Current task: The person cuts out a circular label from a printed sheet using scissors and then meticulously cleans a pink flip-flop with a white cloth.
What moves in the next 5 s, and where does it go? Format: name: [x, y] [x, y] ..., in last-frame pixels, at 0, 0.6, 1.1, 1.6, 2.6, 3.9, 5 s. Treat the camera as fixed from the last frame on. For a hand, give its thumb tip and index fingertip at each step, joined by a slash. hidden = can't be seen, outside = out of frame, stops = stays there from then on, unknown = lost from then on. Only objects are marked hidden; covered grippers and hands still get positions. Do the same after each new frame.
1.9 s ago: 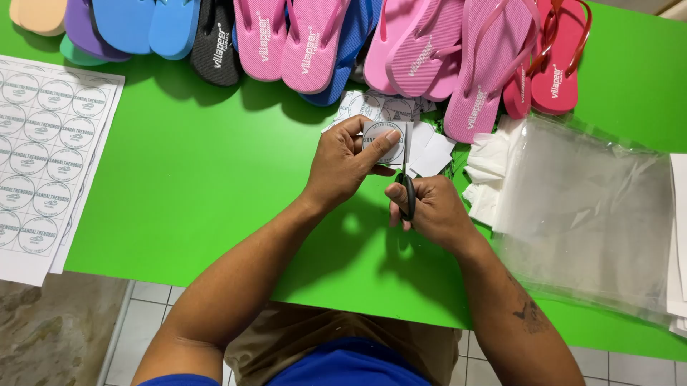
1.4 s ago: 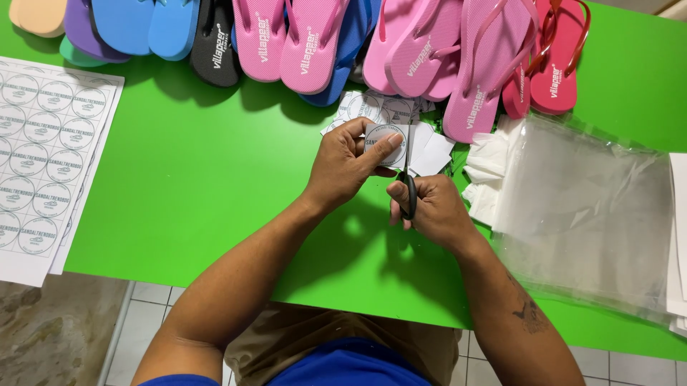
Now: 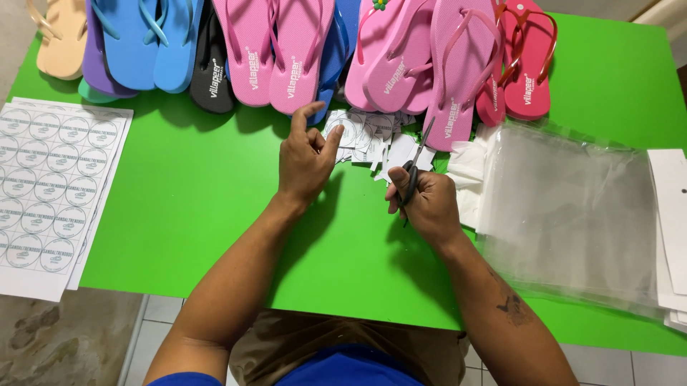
black-handled scissors: [413, 169] [381, 163] [409, 162] [415, 161] stops
left hand: [338, 129]/[322, 107] [374, 163]/[379, 166] [375, 171]/[371, 168] [376, 169]/[369, 171] [393, 178]/[393, 165] [381, 172]/[381, 169] [366, 183]/[360, 183]
right hand: [390, 168]/[387, 199] [374, 190]/[381, 194] [399, 170]/[424, 180] [416, 158]/[433, 172] [421, 154]/[433, 162] [387, 173]/[393, 184] [387, 180]/[397, 198]

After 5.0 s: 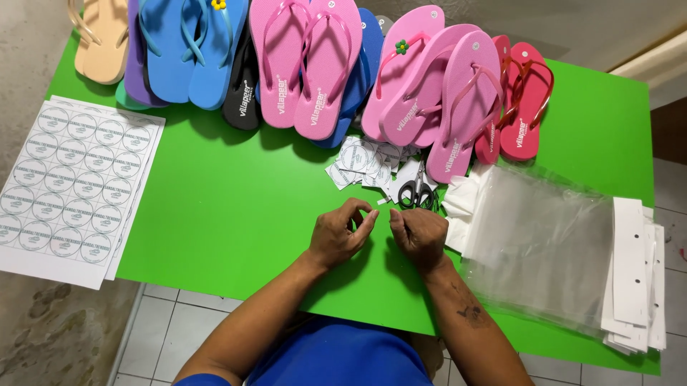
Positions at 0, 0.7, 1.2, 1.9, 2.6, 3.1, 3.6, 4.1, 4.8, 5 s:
pink flip-flop: [279, 58] [279, 58] [279, 58] [279, 58] [272, 51] [433, 125] [377, 180] [381, 188] [393, 151] [394, 153]
pink flip-flop: [327, 69] [327, 69] [327, 69] [327, 69] [326, 66] [326, 89] stops
white cloth: [463, 196] [463, 196] [463, 196] [463, 196] [463, 196] [463, 196] [463, 196] [465, 195] [520, 141] [513, 120]
left hand: [374, 213]/[370, 213] [365, 204]/[354, 221] [332, 174]/[331, 188] [302, 129]/[286, 138] [283, 119]/[273, 124] [387, 199]/[374, 197] [376, 166]/[381, 172] [378, 167]/[380, 167] [392, 126]/[396, 124] [399, 121]/[403, 117]
right hand: [393, 214]/[399, 227] [387, 208]/[396, 225] [385, 213]/[395, 226] [376, 217]/[389, 231] [375, 220]/[388, 234] [422, 223]/[443, 175] [396, 215]/[395, 224] [461, 193]/[475, 199] [545, 133]/[526, 127] [506, 121]/[563, 97]

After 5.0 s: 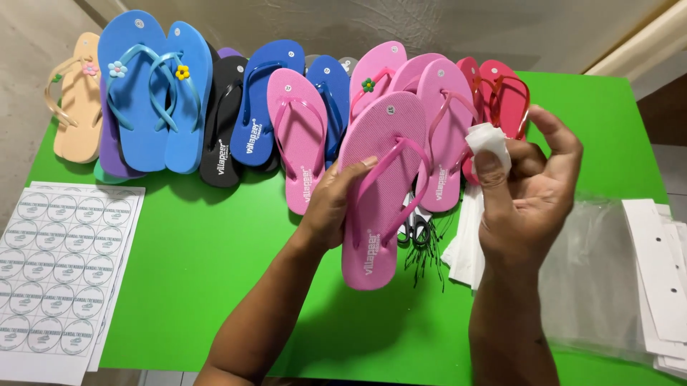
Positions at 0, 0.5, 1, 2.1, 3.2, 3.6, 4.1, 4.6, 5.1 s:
pink flip-flop: [381, 188] [390, 179] [366, 174] [356, 173] [387, 199] [373, 191] [356, 177] [379, 199] [375, 199]
white cloth: [488, 148] [427, 149] [375, 179] [365, 200] [453, 155] [419, 160] [398, 181] [424, 179] [413, 193]
left hand: [372, 162]/[379, 155] [380, 164]/[364, 146] [350, 144]/[365, 136] [327, 136]/[365, 114] [387, 170]/[396, 172] [366, 155]/[378, 150] [340, 137]/[354, 134] [380, 168]/[393, 169] [373, 162]/[378, 172]
right hand: [481, 151]/[537, 117] [423, 151]/[429, 136] [384, 189]/[376, 173] [378, 203]/[367, 186] [453, 157]/[464, 155] [423, 170]/[422, 163] [404, 190]/[401, 181] [428, 180]/[421, 173] [428, 193]/[409, 182]

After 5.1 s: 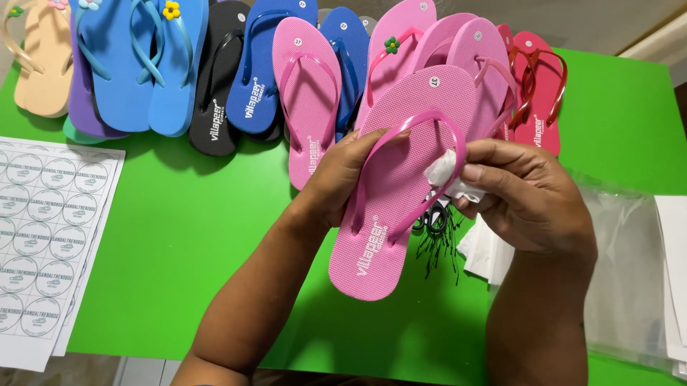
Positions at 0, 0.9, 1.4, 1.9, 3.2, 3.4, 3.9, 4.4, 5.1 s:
pink flip-flop: [404, 178] [394, 172] [395, 163] [422, 179] [423, 195] [422, 196] [432, 190] [425, 189] [426, 187]
white cloth: [447, 174] [412, 225] [436, 170] [510, 106] [409, 165] [428, 146] [525, 100] [487, 114] [496, 106]
left hand: [402, 133]/[407, 146] [381, 120]/[386, 129] [377, 101]/[399, 97] [444, 183]/[443, 141] [449, 191]/[450, 158] [453, 196]/[451, 168] [457, 195]/[451, 147] [457, 197]/[454, 144] [431, 186]/[433, 182]
right hand: [469, 173]/[447, 160] [429, 221]/[406, 217] [457, 170]/[441, 160] [515, 113]/[533, 107] [424, 170]/[434, 159] [438, 151]/[448, 142] [523, 100]/[538, 112] [484, 117]/[503, 120] [493, 112]/[511, 118]

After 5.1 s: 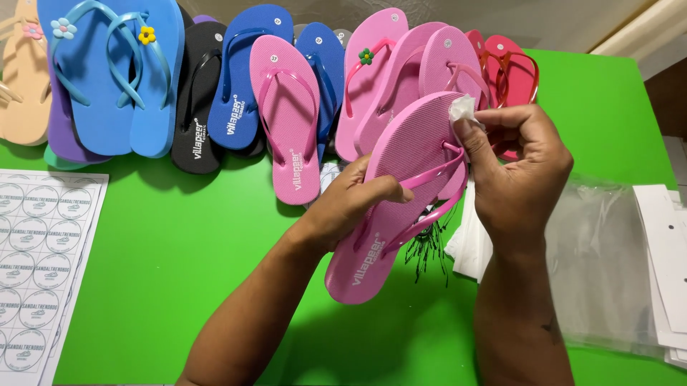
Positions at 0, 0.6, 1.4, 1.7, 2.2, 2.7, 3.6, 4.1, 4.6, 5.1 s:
pink flip-flop: [401, 193] [406, 193] [411, 195] [409, 192] [399, 182] [410, 192] [396, 167] [396, 163] [398, 167] [409, 172]
white cloth: [463, 110] [434, 134] [464, 114] [482, 108] [402, 168] [444, 124] [452, 151] [458, 120] [428, 134] [489, 109]
left hand: [405, 191]/[409, 187] [419, 208]/[420, 180] [428, 222]/[424, 199] [425, 221]/[424, 197] [427, 202]/[427, 166] [436, 219]/[424, 202] [432, 207]/[421, 152] [406, 193]/[416, 184] [405, 195]/[415, 185] [414, 203]/[436, 183]
right hand: [460, 116]/[477, 121] [435, 144]/[452, 136] [456, 120]/[479, 117] [475, 114]/[493, 116] [410, 179]/[421, 163] [440, 133]/[457, 124] [453, 162]/[457, 144] [451, 131]/[466, 123] [431, 144]/[440, 135] [486, 112]/[498, 111]

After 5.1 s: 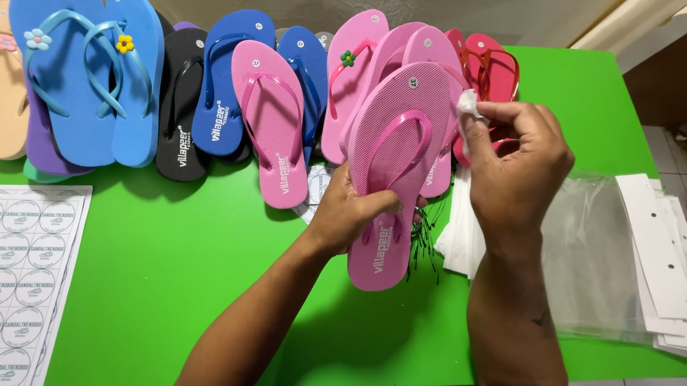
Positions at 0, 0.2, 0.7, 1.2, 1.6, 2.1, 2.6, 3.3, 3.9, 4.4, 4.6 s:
pink flip-flop: [394, 172] [385, 166] [388, 166] [386, 163] [396, 170] [380, 146] [370, 131] [337, 121] [310, 114] [317, 116] [311, 116]
white cloth: [469, 106] [435, 131] [445, 116] [410, 138] [443, 120] [409, 142] [372, 161] [335, 197] [328, 262] [330, 206] [324, 218]
left hand: [400, 203]/[420, 182] [392, 193]/[408, 167] [395, 196]/[412, 178] [376, 146]/[405, 142] [370, 140]/[418, 153] [343, 135]/[398, 123] [326, 125]/[386, 115] [288, 112]/[336, 85] [257, 110]/[323, 93] [258, 108]/[323, 80] [256, 108]/[312, 81]
right hand: [466, 110]/[477, 108] [430, 147]/[442, 132] [440, 124]/[452, 119] [407, 148]/[419, 142] [435, 127]/[447, 121] [404, 153]/[416, 138] [371, 172]/[377, 156] [347, 203]/[342, 191] [340, 267]/[335, 261] [345, 215]/[337, 202] [341, 223]/[330, 213]

